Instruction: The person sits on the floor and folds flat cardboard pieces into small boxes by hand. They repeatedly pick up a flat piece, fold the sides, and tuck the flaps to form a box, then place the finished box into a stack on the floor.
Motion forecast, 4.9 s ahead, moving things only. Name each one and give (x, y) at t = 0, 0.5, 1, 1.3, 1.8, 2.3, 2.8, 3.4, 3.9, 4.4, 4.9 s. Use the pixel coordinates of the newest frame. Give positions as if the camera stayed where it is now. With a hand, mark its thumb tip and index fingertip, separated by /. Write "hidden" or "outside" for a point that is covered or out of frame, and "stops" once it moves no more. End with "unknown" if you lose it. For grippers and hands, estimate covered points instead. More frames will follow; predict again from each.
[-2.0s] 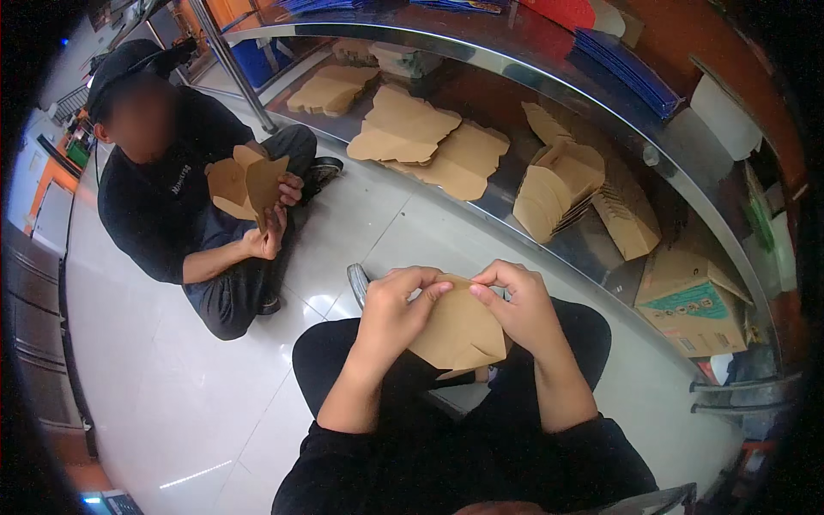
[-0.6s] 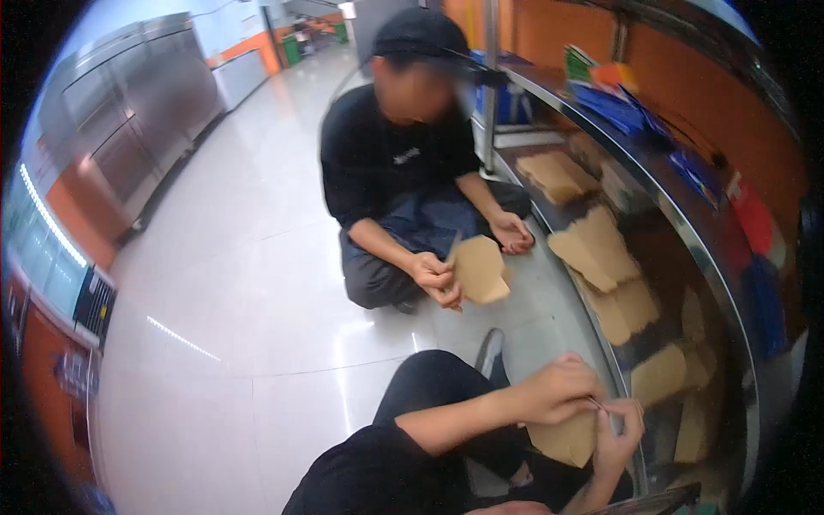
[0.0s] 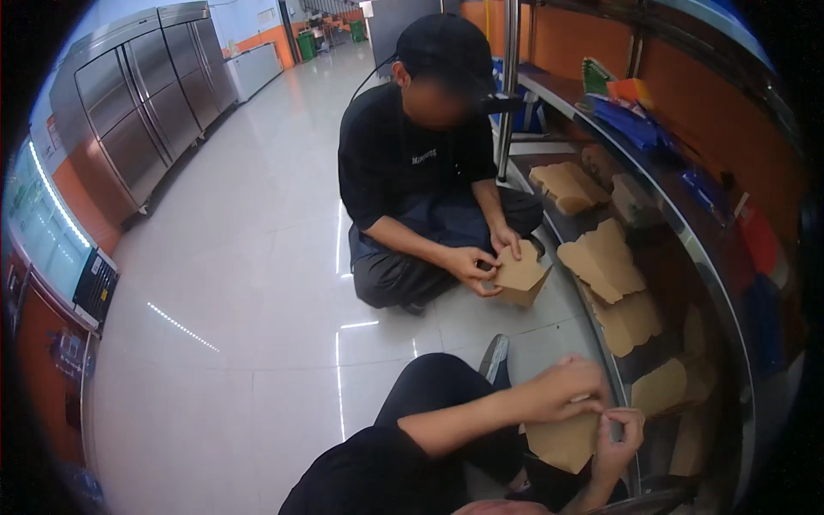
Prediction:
brown cardboard takeout box: (563, 438) (582, 433) (576, 429) (579, 420) (568, 417) (563, 423) (553, 437) (555, 436) (546, 436) (549, 437) (588, 391)
left hand: (594, 409)/(600, 393) (582, 424)/(573, 418) (586, 401)/(581, 404) (581, 412)/(595, 399) (579, 386)/(583, 382) (581, 404)/(592, 379) (575, 415)/(570, 409) (577, 408)/(575, 399) (576, 405)/(573, 399) (572, 416)/(576, 406) (560, 422)/(560, 424)
right hand: (606, 418)/(612, 420) (618, 417)/(621, 419) (610, 415)/(611, 413) (614, 407)/(618, 397) (603, 410)/(607, 407) (594, 407)/(601, 418) (580, 422)/(586, 422) (590, 418)/(590, 423) (579, 419)/(580, 420) (578, 425)/(587, 422) (580, 435)/(592, 430)

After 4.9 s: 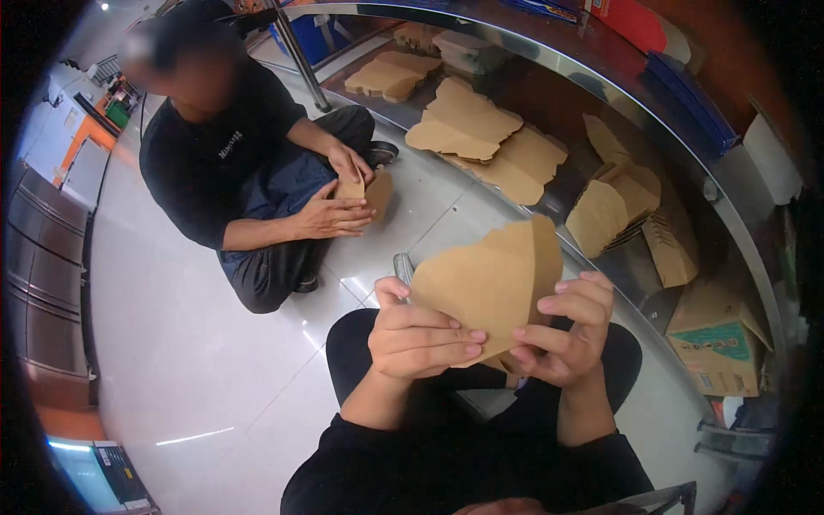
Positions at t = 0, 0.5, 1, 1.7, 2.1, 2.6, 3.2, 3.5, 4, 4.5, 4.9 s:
brown cardboard takeout box: (489, 290) (481, 274) (484, 275) (480, 340) (481, 344) (489, 338) (487, 308) (488, 303) (483, 294) stops
left hand: (476, 343)/(476, 347) (475, 335)/(477, 338) (474, 342)/(480, 353) (488, 293)/(485, 288) (498, 307)/(496, 301) (489, 285)/(478, 278) (465, 274)/(489, 273) (481, 295)/(491, 281) (480, 276)/(484, 267) (485, 272)/(487, 256) (482, 271)/(483, 254)
right hand: (513, 343)/(521, 334) (513, 331)/(524, 321) (522, 339)/(528, 319) (508, 316)/(519, 312) (510, 313)/(523, 307) (523, 301)/(526, 292) (534, 300)/(525, 284) (519, 293)/(520, 278) (514, 292)/(517, 274) (518, 289)/(515, 283) (514, 274)/(510, 269)

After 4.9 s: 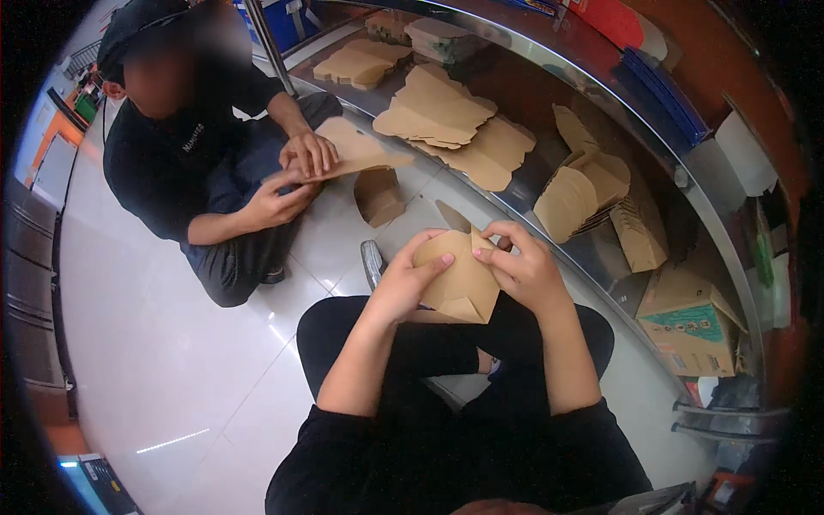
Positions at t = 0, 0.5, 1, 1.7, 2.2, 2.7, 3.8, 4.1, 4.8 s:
brown cardboard takeout box: (458, 276) (451, 283) (436, 257) (458, 292) (453, 262) (464, 277) (475, 257) (463, 269) (477, 243)
left hand: (453, 255)/(453, 238) (450, 255)/(452, 239) (463, 264)/(470, 252) (467, 281)/(476, 268) (454, 256)/(457, 240) (460, 269)/(470, 251) (456, 284)/(465, 270) (448, 263)/(450, 242) (481, 294)/(484, 269)
right hand: (485, 258)/(480, 252) (485, 271)/(482, 264) (465, 280)/(469, 233) (506, 281)/(459, 244) (487, 267)/(492, 244) (504, 257)/(501, 238) (513, 307)/(525, 208) (519, 271)/(519, 219) (506, 255)/(507, 228)

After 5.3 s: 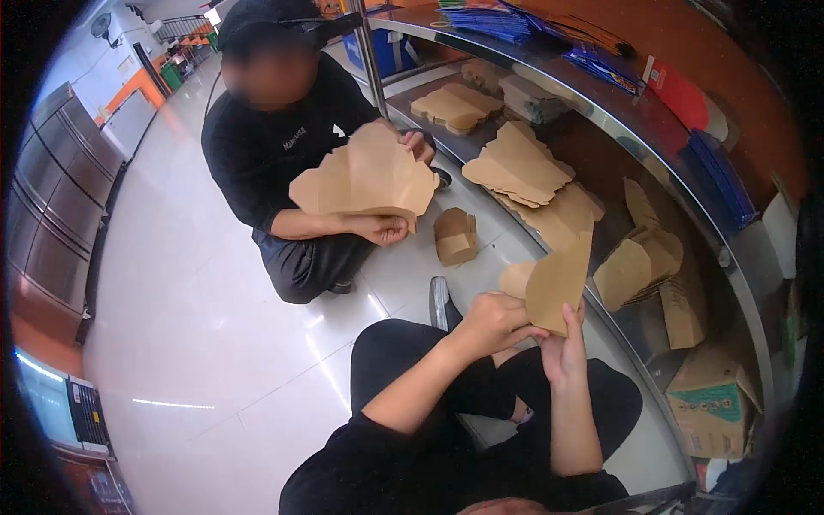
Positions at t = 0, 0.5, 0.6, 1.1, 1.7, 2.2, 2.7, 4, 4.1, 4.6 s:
brown cardboard takeout box: (551, 286) (553, 290) (555, 288) (547, 291) (552, 293) (555, 304) (557, 322) (546, 341) (541, 347) (525, 351)
left hand: (542, 338)/(538, 319) (542, 338)/(542, 318) (542, 337)/(543, 318) (534, 341)/(538, 322) (520, 320)/(511, 249) (542, 369)/(540, 306) (497, 289)/(505, 239) (493, 343)/(482, 293) (495, 339)/(486, 299) (502, 320)/(524, 290)
right hand: (570, 306)/(573, 289) (575, 308)/(579, 296) (575, 308)/(580, 297) (568, 311)/(571, 304) (590, 300)/(560, 286) (582, 313)/(548, 291) (580, 326)/(537, 317) (591, 336)/(592, 279) (580, 351)/(586, 296) (572, 381)/(593, 339)

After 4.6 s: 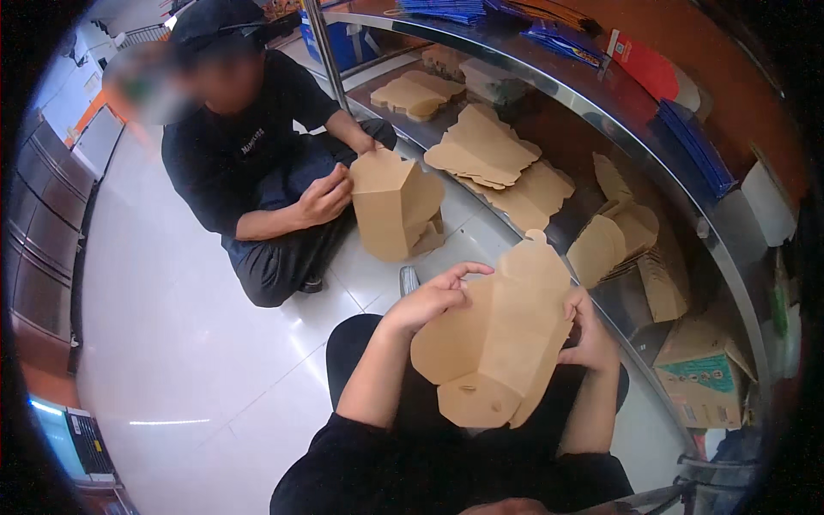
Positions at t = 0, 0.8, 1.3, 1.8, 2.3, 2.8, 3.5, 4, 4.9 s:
brown cardboard takeout box: (496, 335) (492, 327) (518, 298) (522, 294) (500, 264) (475, 312) (474, 313) (473, 337) (486, 342)
left hand: (469, 305)/(490, 272) (454, 266)/(479, 251) (513, 326)/(498, 240) (515, 311)/(507, 244) (503, 322)/(514, 288) (422, 254)/(449, 246) (442, 265)/(465, 260) (434, 273)/(455, 270) (458, 297)/(469, 303)
right hand: (547, 362)/(567, 318) (541, 337)/(544, 310) (566, 291)/(580, 255) (526, 304)/(519, 284) (510, 319)/(507, 311) (576, 287)/(570, 274) (515, 338)/(534, 315) (535, 330)/(556, 305) (537, 323)/(528, 322)

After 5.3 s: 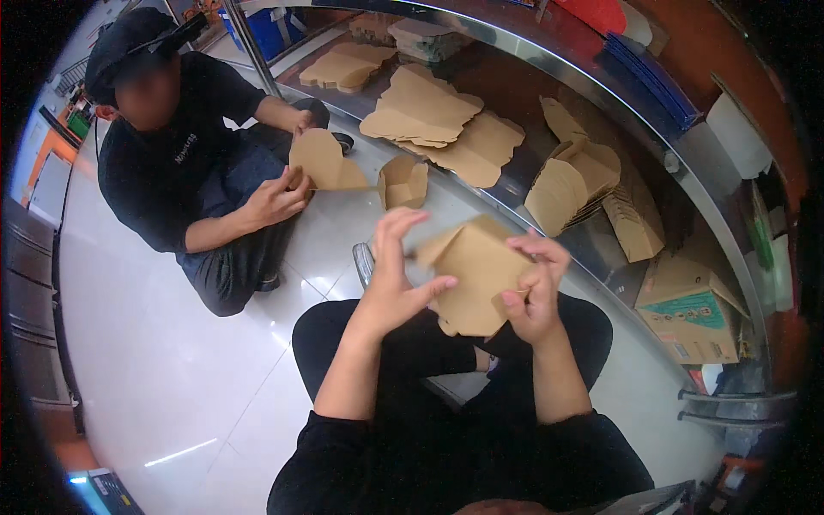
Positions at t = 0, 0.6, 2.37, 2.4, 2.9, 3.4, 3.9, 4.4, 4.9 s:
brown cardboard takeout box: (478, 276) (462, 252) (453, 254) (448, 251) (453, 256) (456, 277) (481, 264) (469, 275) (462, 269)
left hand: (448, 273)/(420, 217) (444, 261)/(454, 239) (434, 254)/(444, 237) (435, 255)/(444, 237) (439, 249)/(442, 231) (443, 257)/(452, 252) (442, 269)/(468, 244) (447, 259)/(461, 245) (438, 256)/(453, 240)
right hand: (501, 292)/(522, 284) (501, 280)/(516, 246) (494, 257)/(494, 242) (494, 254)/(493, 240) (488, 251)/(496, 220) (474, 254)/(454, 220) (524, 229)/(508, 211) (516, 257)/(492, 242) (506, 253)/(490, 248)

